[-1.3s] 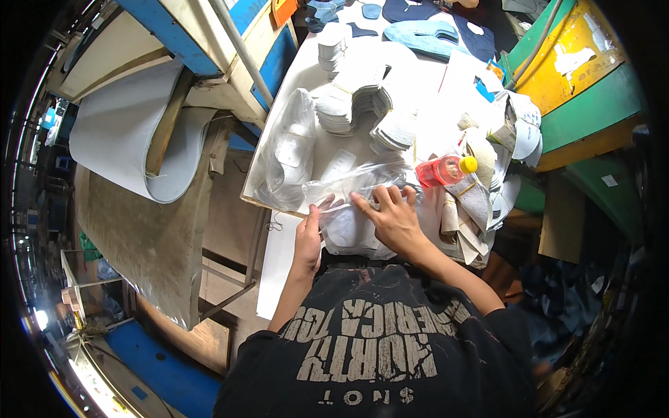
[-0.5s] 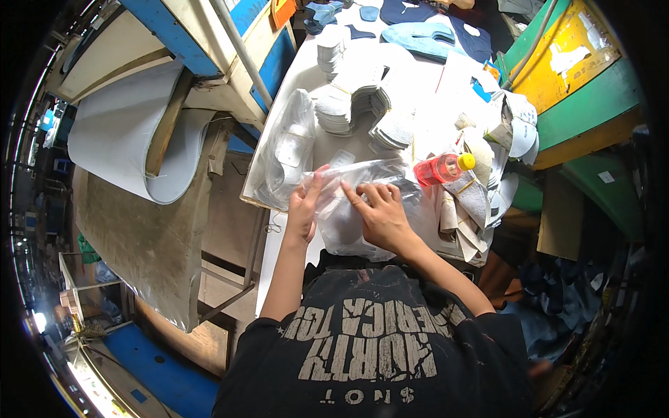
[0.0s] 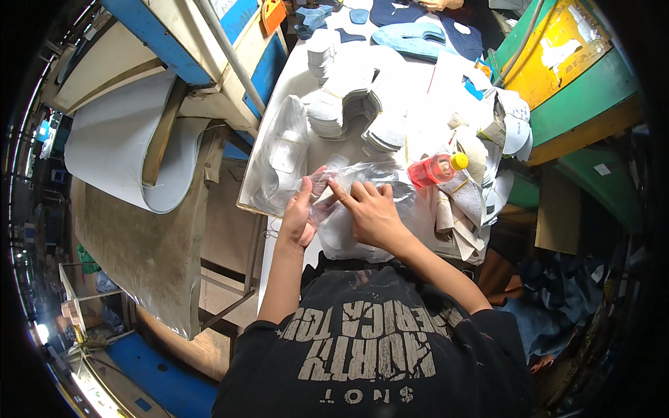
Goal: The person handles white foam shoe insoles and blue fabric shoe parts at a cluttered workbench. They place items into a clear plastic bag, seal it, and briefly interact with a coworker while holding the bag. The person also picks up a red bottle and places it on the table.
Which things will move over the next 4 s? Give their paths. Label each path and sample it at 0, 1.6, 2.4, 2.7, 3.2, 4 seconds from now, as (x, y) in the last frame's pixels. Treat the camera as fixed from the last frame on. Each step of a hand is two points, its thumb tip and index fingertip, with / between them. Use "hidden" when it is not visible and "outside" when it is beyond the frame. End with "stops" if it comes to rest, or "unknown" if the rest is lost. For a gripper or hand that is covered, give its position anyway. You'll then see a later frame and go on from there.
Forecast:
clear plastic bag of white shoe parts: (359, 207) (360, 203) (371, 215) (365, 212) stops
red bottle with yellow cap: (435, 169) (435, 169) (433, 174) (433, 173) (455, 164) (444, 159)
right hand: (359, 217)/(332, 181) (360, 231)/(328, 211) (438, 189)/(443, 172) (442, 175)/(455, 167) (503, 170)/(507, 164) (506, 161)/(505, 158)

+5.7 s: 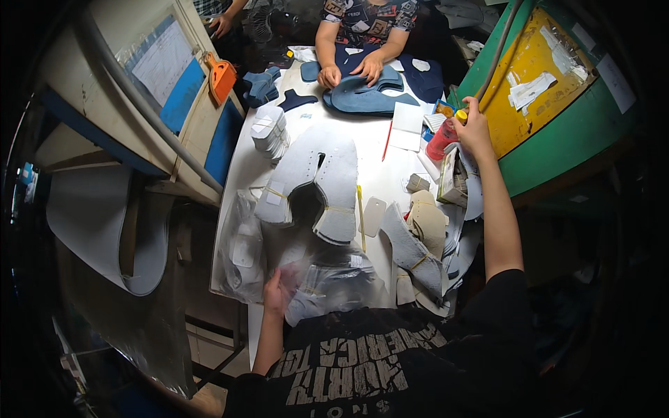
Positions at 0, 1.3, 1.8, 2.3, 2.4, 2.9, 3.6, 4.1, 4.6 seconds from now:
clear plastic bag of white shoe parts: (332, 286) (320, 285) (322, 288) (323, 289) (322, 288) (322, 288) (311, 296) (323, 291) (339, 302)
left hand: (273, 267)/(289, 264) (263, 266)/(285, 256) (263, 264)/(286, 252) (261, 264)/(283, 252) (260, 264)/(283, 252) (259, 263)/(282, 250) (236, 271)/(239, 253) (368, 329)/(366, 307) (282, 275)/(287, 263)
right hand: (453, 117)/(464, 100) (309, 299)/(294, 281) (312, 305)/(296, 289) (314, 299)/(301, 284) (315, 301)/(302, 286) (314, 300)/(302, 289) (371, 279)/(342, 280) (407, 286)/(402, 294) (435, 288)/(433, 295)

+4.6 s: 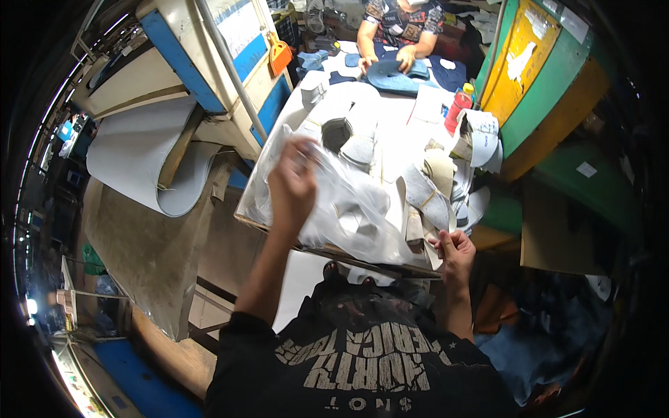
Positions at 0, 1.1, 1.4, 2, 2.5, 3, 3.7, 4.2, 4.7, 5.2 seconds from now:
clear plastic bag of white shoe parts: (350, 209) (281, 211) (277, 230) (209, 363) (242, 391) (226, 369) (264, 361) (261, 356) (250, 362) (255, 366)
left hand: (306, 155)/(312, 144) (237, 220)/(200, 183) (250, 272)/(237, 266) (194, 365)/(197, 338) (243, 378)/(230, 378) (224, 377)/(207, 370) (255, 359)/(237, 356) (251, 353)/(237, 351) (246, 355)/(243, 355) (247, 360)/(250, 354)
right hand: (444, 231)/(442, 241) (362, 227)/(363, 218) (332, 215)/(326, 221) (199, 342)/(201, 344) (207, 371)/(208, 366) (213, 349)/(218, 356) (246, 343)/(258, 351) (245, 351)/(248, 352) (236, 362)/(235, 350) (238, 365)/(238, 352)

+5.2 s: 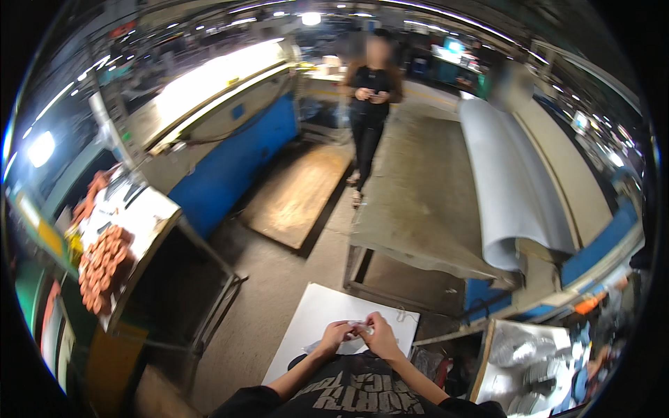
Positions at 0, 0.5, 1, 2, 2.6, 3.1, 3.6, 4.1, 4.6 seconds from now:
clear plastic bag of white shoe parts: (347, 339) (305, 334) (297, 335) (363, 269) (430, 218) (421, 223) (409, 223) stops
left hand: (351, 327)/(357, 329) (321, 307)/(325, 307) (297, 304)/(303, 308) (376, 236)/(383, 243) (409, 207)/(412, 211) (408, 213)/(401, 206) (397, 210)/(399, 212) (400, 212)/(401, 214) (404, 214)/(395, 211)
right hand: (355, 327)/(367, 325) (329, 325)/(341, 330) (326, 331)/(335, 338) (385, 255)/(381, 254) (404, 226)/(402, 218) (410, 203)/(402, 211) (406, 204)/(400, 206) (405, 205)/(407, 202) (407, 208)/(412, 206)

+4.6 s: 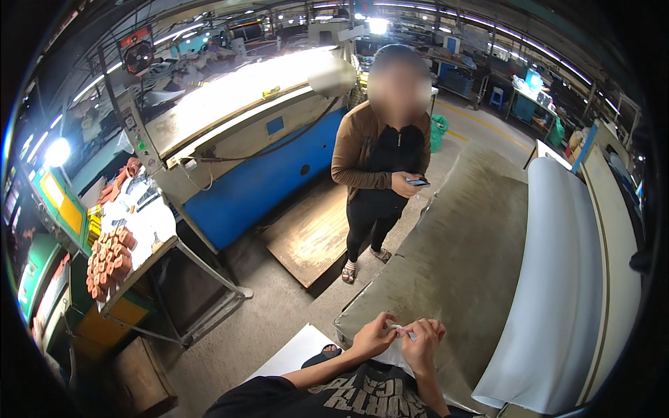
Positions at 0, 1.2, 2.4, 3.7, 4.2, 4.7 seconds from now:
clear plastic bag of white shoe parts: (395, 350) (371, 343) (369, 341) (380, 343) (381, 337) (375, 338)
left hand: (398, 331)/(391, 321) (348, 318)/(353, 324) (394, 331)/(389, 324) (408, 319)/(393, 325) (406, 318)/(393, 320) (391, 317)/(385, 309)
right hand: (400, 331)/(406, 333) (370, 347)/(377, 329) unknown

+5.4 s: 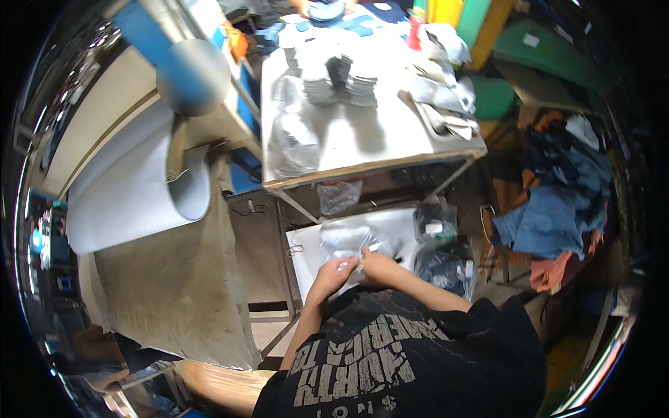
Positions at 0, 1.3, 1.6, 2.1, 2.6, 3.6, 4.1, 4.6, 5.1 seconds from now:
small white paper tag: hidden (349, 170) (348, 84) (326, 83) (318, 84) (318, 73) (318, 73) hidden hidden
yellow pen: hidden hidden hidden hidden (376, 73) hidden hidden (302, 272) hidden
left hand: (353, 261)/(351, 267) (264, 113)/(288, 116) (313, 73)/(315, 69) (317, 79)/(315, 76) (313, 78)/(311, 73) (323, 157)/(324, 150) (318, 220)/(320, 210) (294, 404)/(295, 409) unknown
right hand: (362, 279)/(354, 257) (357, 177)/(349, 166) (363, 99)/(355, 92) (343, 93)/(328, 85) (338, 93)/(319, 86) (380, 105)/(384, 90) (386, 128)/(390, 128) (297, 272)/(305, 275) (262, 356)/(267, 353)

